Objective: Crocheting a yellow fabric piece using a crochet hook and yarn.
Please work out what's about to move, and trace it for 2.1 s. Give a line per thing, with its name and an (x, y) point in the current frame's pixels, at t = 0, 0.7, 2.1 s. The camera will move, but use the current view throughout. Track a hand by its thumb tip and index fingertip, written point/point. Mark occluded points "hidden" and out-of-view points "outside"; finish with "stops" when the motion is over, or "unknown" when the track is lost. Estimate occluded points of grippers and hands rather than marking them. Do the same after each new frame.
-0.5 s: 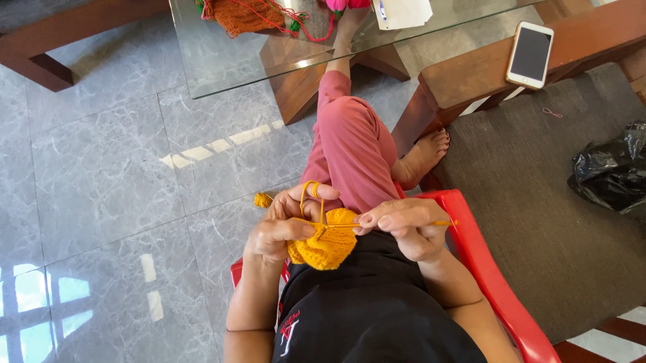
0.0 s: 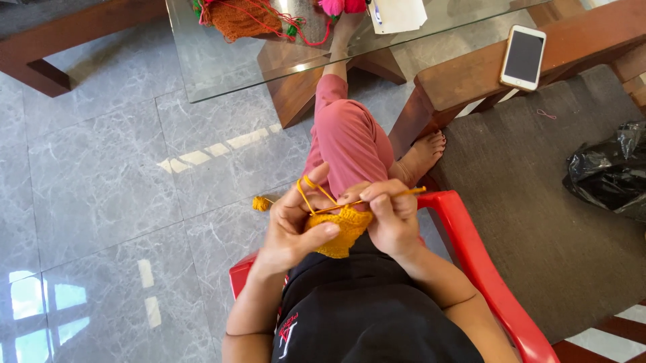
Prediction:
orange crochet hook: (371, 201) (381, 203) (386, 197)
left hand: (340, 233)/(323, 169) (289, 216)/(298, 216) (341, 226)/(310, 157)
right hand: (377, 196)/(363, 200) (385, 203)/(368, 200) (395, 194)/(381, 195)

